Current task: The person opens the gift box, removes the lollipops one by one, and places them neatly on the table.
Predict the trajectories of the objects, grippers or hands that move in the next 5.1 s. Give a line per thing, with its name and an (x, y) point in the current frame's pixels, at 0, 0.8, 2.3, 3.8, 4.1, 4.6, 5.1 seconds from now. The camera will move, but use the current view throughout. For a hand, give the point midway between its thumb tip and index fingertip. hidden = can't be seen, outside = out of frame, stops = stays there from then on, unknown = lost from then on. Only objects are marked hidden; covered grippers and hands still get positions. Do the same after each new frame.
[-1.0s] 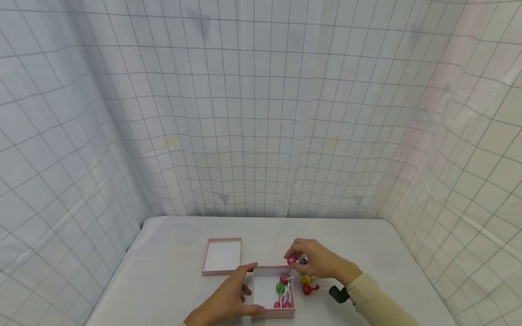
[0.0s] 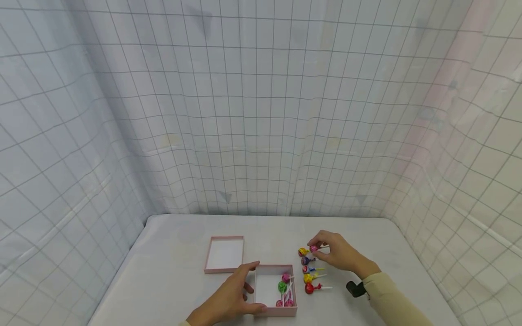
pink lollipop: (314, 249) (327, 246) (325, 250) hidden hidden (326, 250) (326, 250)
right hand: (303, 250) (316, 246) (317, 250) (296, 259) (284, 265) (272, 281) (268, 288)

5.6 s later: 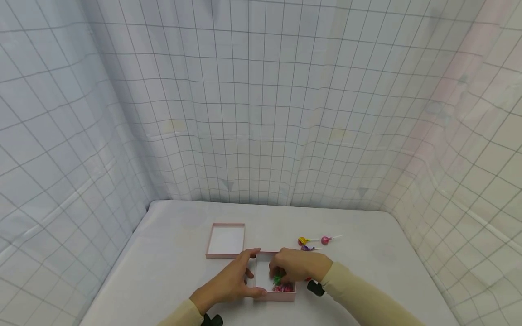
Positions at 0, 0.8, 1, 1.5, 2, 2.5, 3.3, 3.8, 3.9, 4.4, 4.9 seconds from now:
green lollipop: (277, 280) (274, 284) (274, 282) (276, 270) (280, 259) (288, 249) (306, 240) (316, 240) (319, 240) (327, 240) (330, 243)
right hand: (268, 282) (265, 286) (265, 284) (268, 272) (272, 259) (279, 249) (294, 240) (303, 241) (305, 241) (312, 241) (317, 243)

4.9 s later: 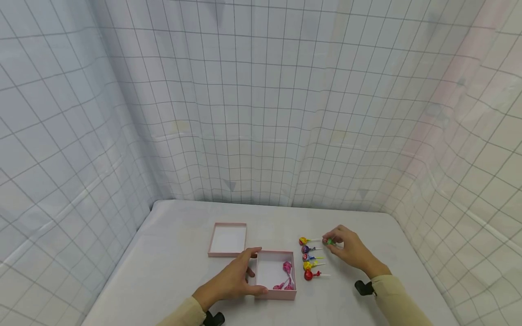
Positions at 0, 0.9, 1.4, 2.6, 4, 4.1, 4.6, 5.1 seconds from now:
right hand: (318, 242) (319, 247) (318, 248) (314, 245) (283, 261) (280, 264) (270, 274) (266, 281)

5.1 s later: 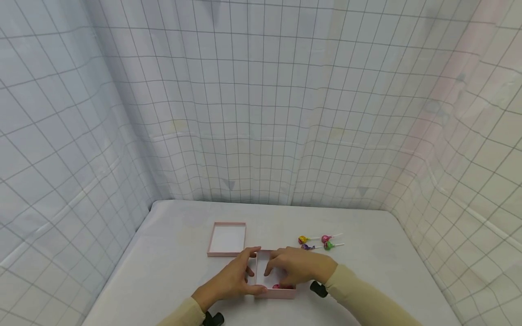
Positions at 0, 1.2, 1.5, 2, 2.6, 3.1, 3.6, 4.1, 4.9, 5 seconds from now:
pink lollipop: (277, 286) (271, 280) (269, 275) (270, 266) (281, 254) (296, 249) (305, 248) (310, 250) (321, 248) (323, 249)
right hand: (265, 280) (261, 282) (260, 277) (260, 267) (271, 256) (286, 252) (295, 252) (300, 251) (311, 249) (312, 249)

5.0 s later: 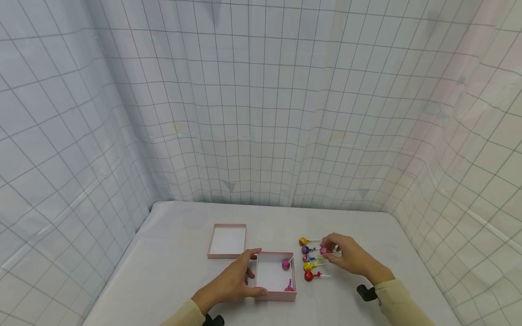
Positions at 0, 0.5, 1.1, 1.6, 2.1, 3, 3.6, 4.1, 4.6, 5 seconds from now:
pink lollipop: (290, 289) (290, 289) (290, 289) (290, 289) (290, 289) (290, 289) hidden hidden hidden (284, 279)
right hand: (313, 251) (319, 253) (321, 256) (321, 256) (319, 253) (279, 265) (272, 283) stops

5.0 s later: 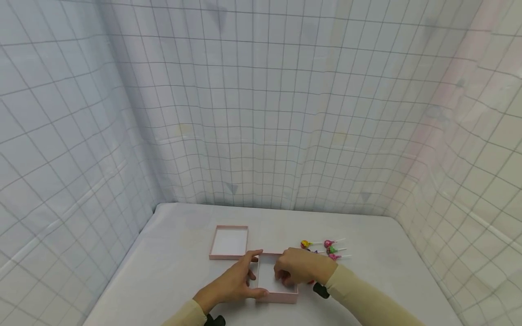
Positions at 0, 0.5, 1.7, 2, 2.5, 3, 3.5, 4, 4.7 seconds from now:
pink lollipop: (285, 280) (277, 279) (285, 262) (292, 258) (306, 253) (320, 252) (329, 255) (334, 260) (335, 265)
right hand: (273, 282) (266, 282) (273, 262) (280, 259) (294, 255) (308, 252) (318, 255) (323, 261) (324, 265)

